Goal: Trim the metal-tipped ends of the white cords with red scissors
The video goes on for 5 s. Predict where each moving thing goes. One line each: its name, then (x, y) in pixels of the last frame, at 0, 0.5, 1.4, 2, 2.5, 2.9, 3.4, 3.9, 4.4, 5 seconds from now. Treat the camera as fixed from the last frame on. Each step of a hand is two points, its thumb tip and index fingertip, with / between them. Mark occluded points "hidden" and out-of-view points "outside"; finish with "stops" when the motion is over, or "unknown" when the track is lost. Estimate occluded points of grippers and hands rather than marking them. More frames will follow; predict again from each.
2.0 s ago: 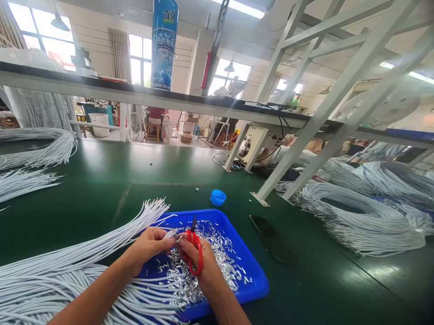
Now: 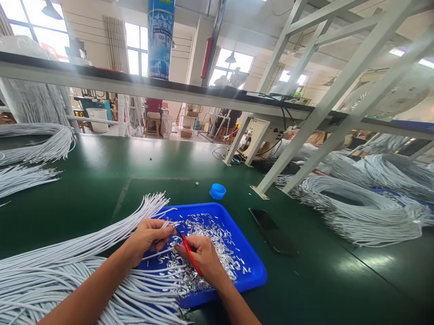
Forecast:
red scissors: (188, 248) (193, 239) (196, 242) (195, 241) (188, 244) (199, 231) (179, 244) (210, 235) (191, 247) (189, 250)
left hand: (175, 225)/(175, 235) (179, 236)/(171, 246) (181, 241)/(177, 251) (180, 238)/(176, 238) (178, 241)/(180, 248) (179, 237)/(177, 239) (178, 239)/(173, 244) (176, 234)/(176, 233) (172, 229)/(167, 229) (171, 226)/(170, 227)
right hand: (177, 245)/(190, 259) (180, 235)/(181, 241) (182, 236)/(182, 244) (188, 229)/(188, 235) (181, 231)/(182, 244) (187, 227)/(189, 238) (180, 236)/(183, 246) (201, 220)/(202, 235) (180, 241)/(185, 245) (178, 244)/(186, 254)

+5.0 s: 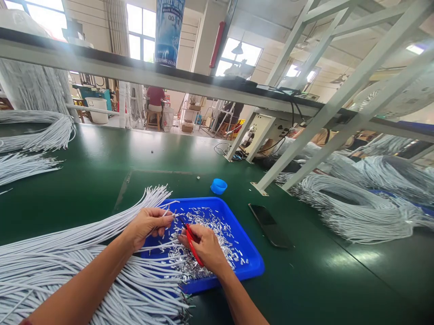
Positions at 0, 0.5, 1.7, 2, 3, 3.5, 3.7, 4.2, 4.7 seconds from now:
red scissors: (191, 241) (190, 241) (210, 226) (196, 236) (185, 240) (182, 234) (221, 221) (198, 236) (193, 241)
left hand: (175, 218)/(173, 219) (175, 218)/(175, 219) (179, 226)/(179, 225) (174, 219)/(176, 216) (175, 220)/(173, 228) (177, 228)/(169, 239) (177, 227)/(174, 236) (179, 217)/(178, 215) (178, 217)/(176, 218)
right hand: (180, 235)/(188, 245) (181, 236)/(198, 248) (202, 211)/(199, 224) (184, 228)/(189, 234) (176, 235)/(185, 245) (179, 227)/(181, 234) (205, 213)/(203, 221) (188, 228)/(195, 238) (184, 233)/(198, 246)

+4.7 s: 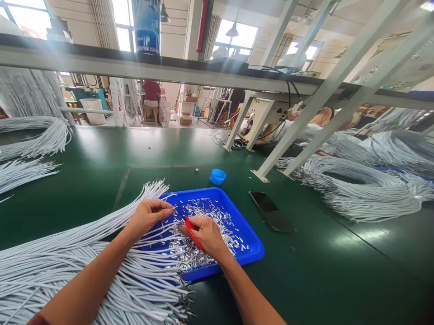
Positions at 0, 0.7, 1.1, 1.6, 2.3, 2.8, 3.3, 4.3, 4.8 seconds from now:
red scissors: (191, 232) (185, 228) (190, 215) (216, 210) (204, 215) (203, 217) (203, 216) (203, 220) (191, 229)
large bundle of white cords: (104, 227) (104, 227) (104, 227) (104, 227) (91, 231) (108, 231) (114, 224) (110, 224) (110, 224)
single white cord: hidden hidden hidden hidden hidden hidden hidden (164, 219) (156, 212)
left hand: (174, 210)/(173, 211) (173, 209)/(172, 216) (175, 216)/(170, 226) (166, 241)/(168, 212) (145, 211)/(145, 203) (154, 219)/(162, 205) (166, 212)/(172, 198) (183, 219)/(180, 217) (176, 208)/(176, 207)
right hand: (181, 225)/(196, 236) (177, 224)/(185, 233) (176, 210)/(175, 216) (207, 200)/(205, 210) (196, 208)/(198, 219) (194, 209)/(196, 220) (194, 209)/(196, 220) (189, 214)/(186, 216) (180, 224)/(194, 237)

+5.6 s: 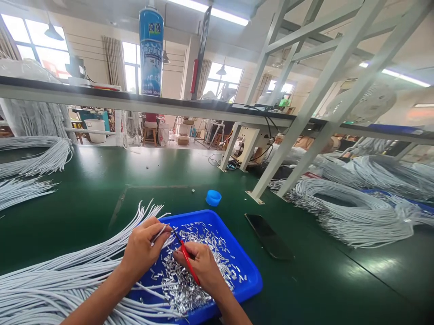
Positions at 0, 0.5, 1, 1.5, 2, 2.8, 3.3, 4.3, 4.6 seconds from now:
red scissors: (186, 255) (197, 248) (203, 251) (192, 254) (190, 256) (185, 259) (193, 252) (195, 246) (179, 249)
single white cord: (152, 240) (155, 239) (157, 248) (159, 249) (156, 239) (155, 240) (157, 250) hidden hidden
left hand: (169, 232)/(172, 233) (174, 235)/(171, 246) (173, 243)/(168, 255) (179, 251)/(179, 258) (172, 238)/(172, 234) (172, 236)/(171, 241) (176, 249)/(169, 258) (167, 252)/(169, 225) (163, 257)/(165, 221)
right hand: (174, 251)/(190, 266) (181, 242)/(180, 245) (190, 236)/(190, 243) (182, 243)/(184, 256) (178, 248)/(189, 257) (175, 252)/(191, 265) (177, 247)/(178, 253) (181, 241)/(179, 239) (163, 249)/(162, 250)

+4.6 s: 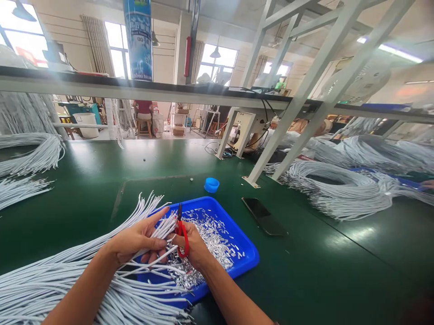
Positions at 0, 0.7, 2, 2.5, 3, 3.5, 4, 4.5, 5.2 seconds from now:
red scissors: (182, 234) (173, 223) (184, 242) (189, 227) (182, 232) (202, 224) (193, 233) (186, 239) (191, 235)
small bunch of white cords: (155, 235) (153, 225) (151, 222) (150, 223) (154, 226) (152, 226) (161, 233) (153, 221) (154, 223)
left hand: (167, 242)/(166, 209) (162, 230)/(157, 201) (166, 220)/(164, 224) (166, 221)/(167, 227) (172, 226)/(170, 231) (169, 224)/(171, 227) (180, 234)/(175, 236) (173, 218)/(169, 222) (172, 221)/(168, 229)
right hand: (166, 235)/(165, 237) (158, 222)/(155, 222) (175, 238)/(188, 249) (175, 225)/(175, 227) (174, 223)/(174, 236) (193, 211)/(198, 224) (180, 226)/(179, 230) (176, 236)/(188, 246) (177, 232)/(180, 235)

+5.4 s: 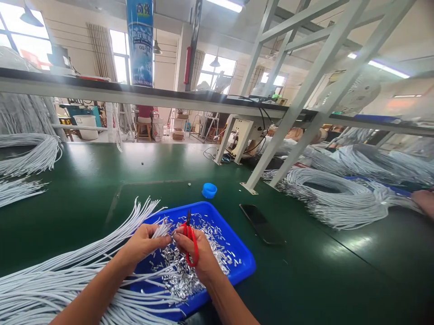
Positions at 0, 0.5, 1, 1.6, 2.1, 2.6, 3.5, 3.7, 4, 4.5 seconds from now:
red scissors: (190, 240) (192, 239) (182, 243) (180, 249) (177, 250) (184, 244) (192, 238) (184, 246) stops
small bunch of white cords: (153, 237) (154, 234) (149, 227) (145, 228) (148, 229) (153, 237) (152, 234) (148, 229) stops
left hand: (173, 237)/(168, 243) (171, 237)/(173, 239) (166, 226)/(159, 236) (163, 224)/(159, 230) (165, 226)/(162, 235) (173, 238)/(167, 245) (173, 233)/(167, 238) (168, 225)/(162, 233) (167, 225)/(166, 229) (169, 228)/(165, 237)
right hand: (177, 233)/(174, 236) (177, 233)/(178, 233) (171, 238)/(172, 243) (170, 243)/(182, 255) (168, 244)/(180, 256) (174, 236)/(176, 243) (178, 232)/(178, 237) (173, 240)/(178, 245) (172, 244)/(187, 256) (171, 246)/(179, 253)

